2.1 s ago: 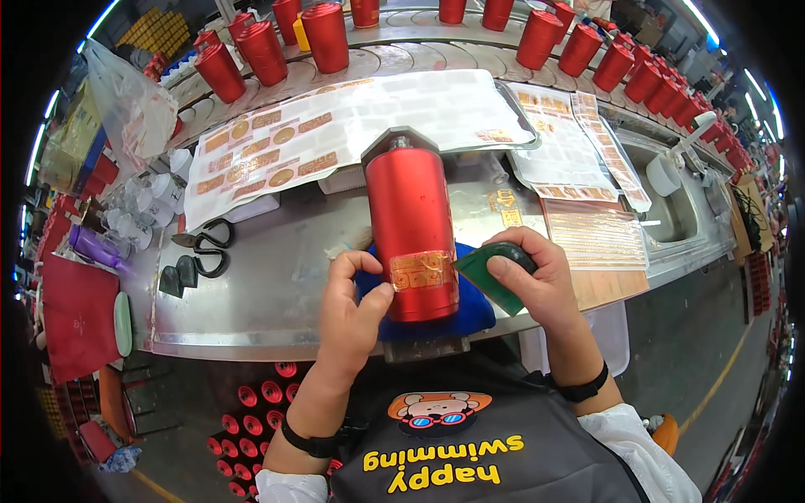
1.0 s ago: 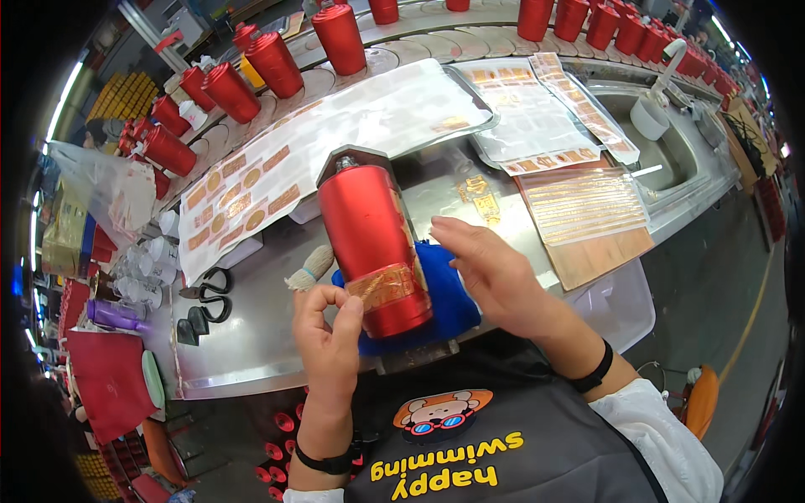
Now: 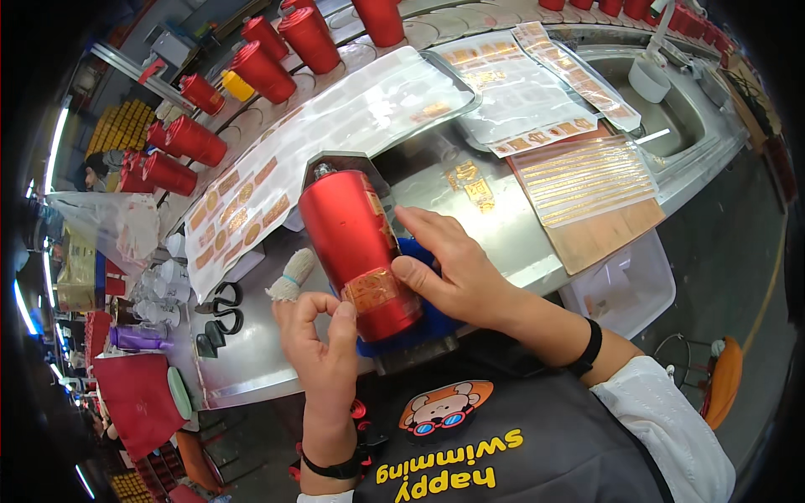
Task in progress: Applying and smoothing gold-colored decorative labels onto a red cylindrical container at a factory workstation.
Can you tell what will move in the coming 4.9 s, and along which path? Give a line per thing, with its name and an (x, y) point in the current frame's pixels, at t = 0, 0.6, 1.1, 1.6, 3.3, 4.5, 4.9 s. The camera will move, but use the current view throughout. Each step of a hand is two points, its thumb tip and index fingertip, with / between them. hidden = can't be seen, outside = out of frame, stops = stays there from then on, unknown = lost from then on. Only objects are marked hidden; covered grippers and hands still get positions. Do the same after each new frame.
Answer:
green squeegee: hidden hidden hidden hidden (411, 270) (404, 291) (349, 266)
wide gold patterned label: (371, 289) (372, 290) (369, 290) (373, 290) (389, 281) (368, 292) (379, 286)
left hand: (342, 307)/(334, 316) (344, 307)/(338, 314) (339, 307)/(337, 314) (339, 303)/(338, 304) (364, 287)/(343, 250) (399, 322)/(341, 289) (407, 318)/(335, 275)
right hand: (397, 269)/(403, 211) (391, 270)/(393, 214) (392, 269)/(390, 213) (387, 274)/(395, 213) (423, 288)/(409, 271) (400, 288)/(384, 267) (382, 290)/(364, 283)

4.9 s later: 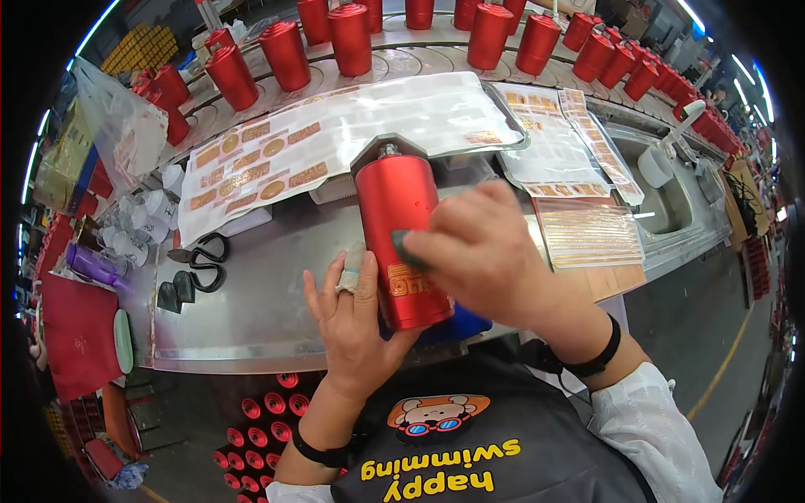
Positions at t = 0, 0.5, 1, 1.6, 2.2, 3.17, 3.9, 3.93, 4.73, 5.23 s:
green squeegee: (407, 248) (476, 263) (461, 271) (454, 317) (458, 293) (456, 292) (470, 292) (470, 292) (456, 311) (421, 258)
wide gold patterned label: (409, 279) (390, 279) (385, 279) (369, 280) hidden hidden hidden hidden hidden hidden
left hand: (423, 319)/(369, 256) (414, 320)/(372, 260) (411, 344)/(405, 307) (408, 325)/(356, 266) (404, 338)/(377, 295) (410, 294)/(364, 233) (407, 295)/(361, 228) (407, 296)/(362, 227) (409, 327)/(356, 256) (420, 322)/(365, 258)
right hand: (429, 281)/(424, 267) (475, 254)/(471, 245) (459, 259)/(461, 252) (471, 336)/(460, 322) (455, 297)/(456, 280) (453, 286)/(452, 275) (465, 308)/(465, 282) (467, 307)/(467, 281) (450, 322)/(442, 303) (426, 264)/(427, 243)

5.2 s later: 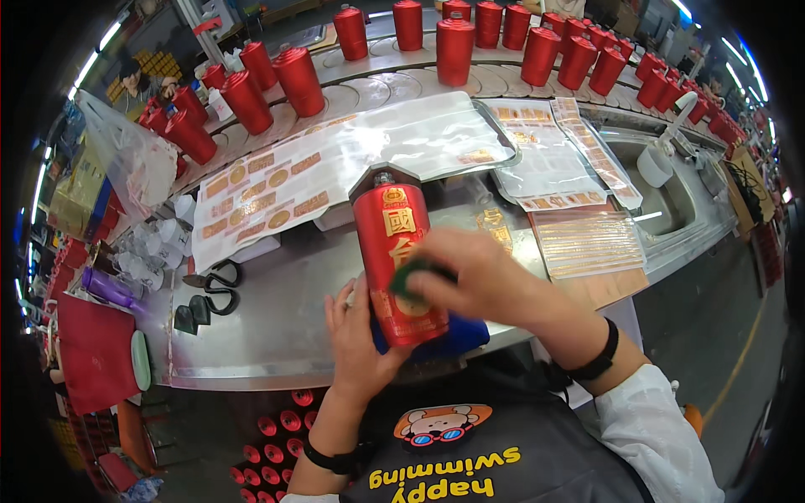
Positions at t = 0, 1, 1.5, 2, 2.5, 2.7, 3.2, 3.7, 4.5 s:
green squeegee: (415, 277) (437, 307) (425, 326) (450, 285) (453, 286) (456, 285) (438, 346) hidden hidden
wide gold patterned label: hidden (409, 293) (410, 293) (403, 293) (408, 294) (411, 294) (412, 292) (364, 288) (365, 297)
left hand: (421, 336)/(367, 278) (422, 334)/(369, 277) (421, 333)/(370, 277) (423, 291)/(361, 250) (447, 341)/(415, 295) (418, 336)/(376, 295) (422, 336)/(372, 279) (391, 333)/(348, 281) (402, 338)/(343, 281)
right hand: (420, 282)/(420, 262) (454, 331)/(439, 311) (452, 344)/(434, 334) (452, 270)/(450, 267) (452, 270)/(451, 268) (453, 268)/(453, 267) (435, 341)/(426, 318) (598, 279)/(591, 266) (581, 279)/(585, 275)

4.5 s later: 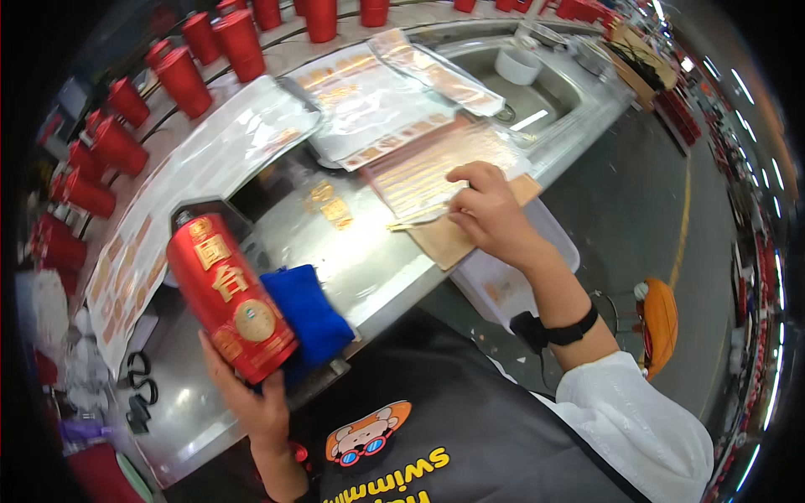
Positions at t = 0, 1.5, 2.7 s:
wide gold patterned label: (228, 342) (258, 320) (255, 321)
thin gold strip: (421, 218) (296, 351) (298, 346)
left hand: (278, 367)/(206, 334) (260, 371)/(255, 365) (267, 362)/(231, 339)
right hand: (457, 216)/(460, 211) (334, 327)/(331, 320) (339, 323)/(329, 315)

